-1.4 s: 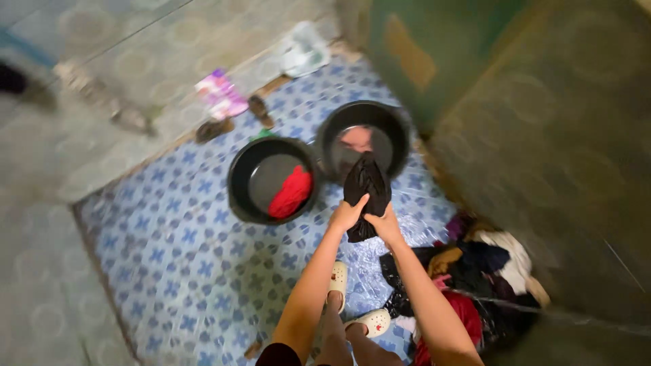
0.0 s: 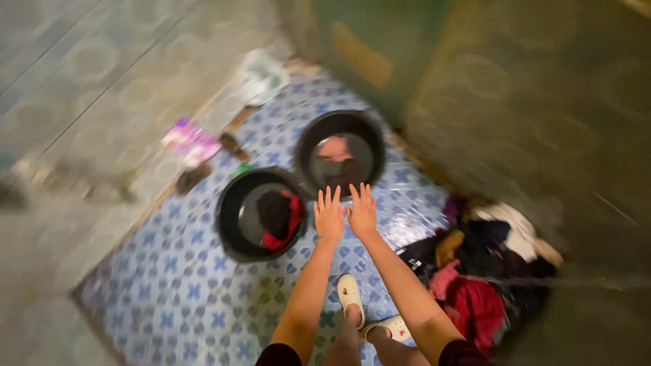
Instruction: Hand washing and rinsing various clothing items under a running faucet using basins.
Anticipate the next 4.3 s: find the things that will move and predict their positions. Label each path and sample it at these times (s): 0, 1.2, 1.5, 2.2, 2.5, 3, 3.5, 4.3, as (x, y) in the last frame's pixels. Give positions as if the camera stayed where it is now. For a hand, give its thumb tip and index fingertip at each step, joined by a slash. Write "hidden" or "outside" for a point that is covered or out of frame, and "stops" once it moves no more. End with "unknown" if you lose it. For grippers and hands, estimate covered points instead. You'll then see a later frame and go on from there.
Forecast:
small maroon garment: hidden (558, 243) (558, 243) (514, 243) (524, 253) (548, 266) (569, 279) (560, 251)
left hand: (343, 207)/(338, 186) (488, 237)/(500, 218) (488, 231)/(496, 214) (506, 245)/(532, 230) (508, 260)/(513, 246) (545, 281)/(548, 265) (550, 265)/(548, 259) (575, 229)/(551, 221)
right hand: (347, 207)/(352, 183) (499, 250)/(516, 245) (503, 246)/(523, 237) (498, 240)/(500, 239) (524, 255)/(527, 249) (547, 253)/(549, 254) (578, 281)/(590, 292) (558, 245)/(553, 238)

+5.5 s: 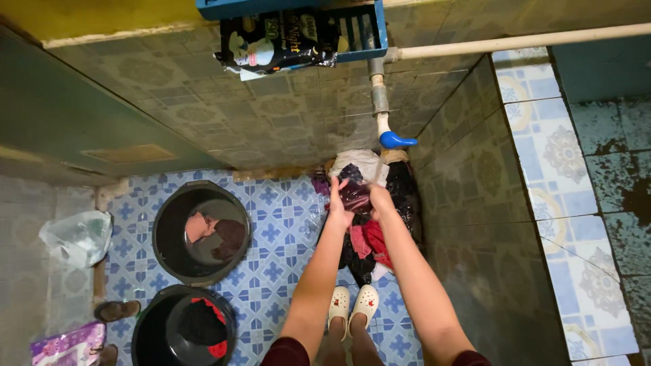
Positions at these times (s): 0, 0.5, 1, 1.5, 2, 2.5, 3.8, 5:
small maroon garment: (356, 196) (364, 192) (360, 191) (333, 194) (292, 230) (252, 257) (217, 242) (217, 242)
navy blue garment: (349, 173) (349, 173) (349, 173) (349, 173) (349, 173) (349, 173) (349, 173) (369, 184)
left hand: (333, 177)/(351, 177) (370, 167)/(372, 176) (360, 170)/(361, 178) (315, 176)/(324, 187) (256, 237)/(252, 223) (216, 284)/(207, 268) (308, 236)/(307, 213) (342, 207)/(341, 189)
right hand: (369, 180)/(360, 183) (358, 206)/(357, 206) (350, 207)/(356, 196) (323, 214)/(332, 205) (277, 248)/(276, 230) (231, 270)/(214, 264) (326, 230)/(322, 216) (376, 200)/(378, 191)

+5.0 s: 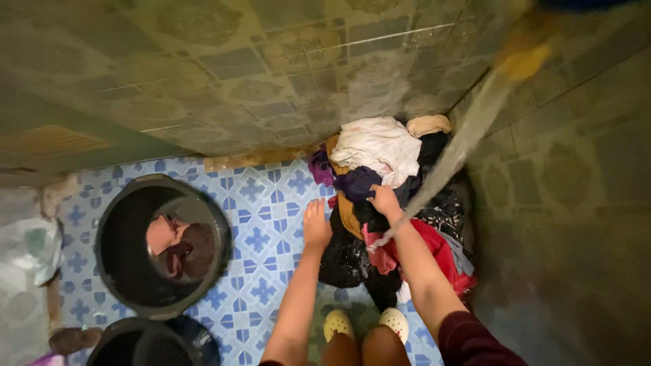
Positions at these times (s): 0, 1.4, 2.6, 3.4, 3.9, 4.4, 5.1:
navy blue garment: (358, 184) (374, 219) (398, 205) (373, 231) (378, 205) (382, 213) (389, 216)
left hand: (326, 220)/(322, 196) (360, 186)/(365, 196) (362, 215)/(372, 217) (371, 187)/(371, 188) (397, 184)/(405, 190) (358, 192)/(339, 165) (384, 199)/(377, 192)
right hand: (369, 202)/(371, 190) (375, 208)/(378, 198) (439, 154)/(425, 160) (370, 212)/(368, 210) (395, 190)/(382, 188) (405, 187)/(392, 186) (412, 180)/(407, 178)

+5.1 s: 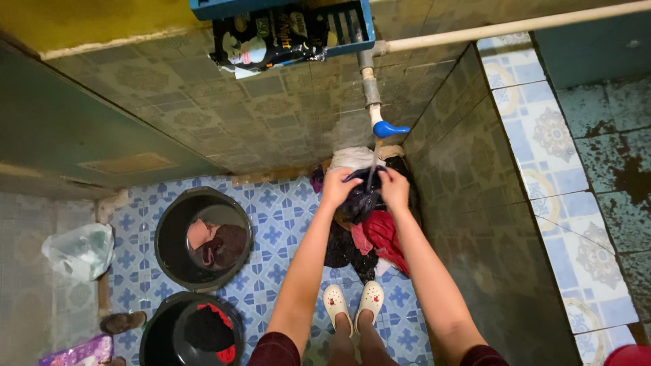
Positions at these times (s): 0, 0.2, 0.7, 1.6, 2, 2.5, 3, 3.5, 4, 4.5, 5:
navy blue garment: (362, 193) (359, 190) (381, 181) (372, 189) (369, 195) (353, 194) (369, 184) (371, 193) (368, 190) (372, 191) (368, 187)
left hand: (359, 182)/(355, 178) (340, 176)/(340, 169) (350, 196)/(346, 201) (324, 174)/(325, 177) (379, 177)/(386, 169) (303, 194)/(303, 195) (334, 160)/(339, 163) (376, 176)/(367, 164) (351, 176)/(375, 184) (368, 170)/(377, 175) (358, 165)/(370, 174)
right hand: (376, 171)/(374, 171) (385, 166)/(382, 163) (418, 139)/(414, 136) (436, 163)/(433, 163) (370, 188)/(372, 172) (388, 177)/(397, 172) (400, 160)/(399, 158) (367, 184)/(367, 178) (363, 175)/(367, 166) (382, 171)/(388, 165) (359, 186)/(367, 180)

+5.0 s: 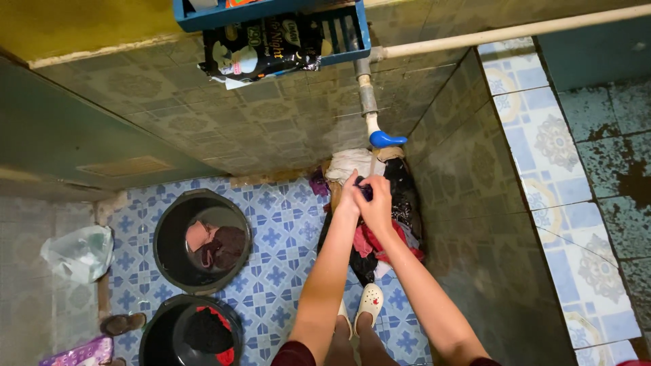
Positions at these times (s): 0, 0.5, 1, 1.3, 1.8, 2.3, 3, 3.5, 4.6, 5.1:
navy blue garment: (364, 188) (361, 178) (373, 188) (367, 186) (355, 204) (358, 179) (355, 183) (362, 192) (363, 195) (357, 186)
left hand: (354, 165)/(367, 174) (346, 168)/(376, 172) (373, 160)/(379, 161) (356, 157)/(362, 163) (380, 183)/(378, 180) (353, 185)/(348, 188) (376, 195)/(370, 194) (326, 181)/(337, 185) (348, 195)/(346, 183) (346, 181)/(346, 168)
right hand: (355, 190)/(363, 183) (363, 175)/(372, 165) (364, 197)/(373, 184) (385, 216)/(393, 200) (359, 167)/(373, 169) (363, 168)/(374, 159) (376, 176)/(389, 174) (379, 168)/(376, 172) (365, 182)/(361, 183) (358, 187)/(350, 190)

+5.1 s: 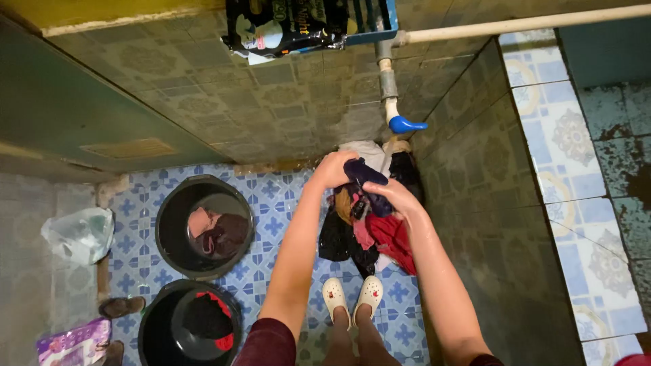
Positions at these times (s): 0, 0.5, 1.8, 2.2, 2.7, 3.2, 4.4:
navy blue garment: (367, 181) (356, 178) (243, 279) (206, 319) (186, 355) (176, 342) (206, 310)
left hand: (357, 175)/(357, 162) (352, 180)/(353, 157) (255, 257)/(246, 257) (219, 313)/(201, 324) (220, 352)/(204, 364) (220, 351)/(200, 359) (348, 237)/(336, 221)
right hand: (369, 181)/(361, 184) (346, 194)/(347, 182) (263, 286)/(260, 261) (242, 310)/(221, 286) (224, 337)/(208, 314) (231, 339)/(224, 324) (362, 231)/(362, 225)

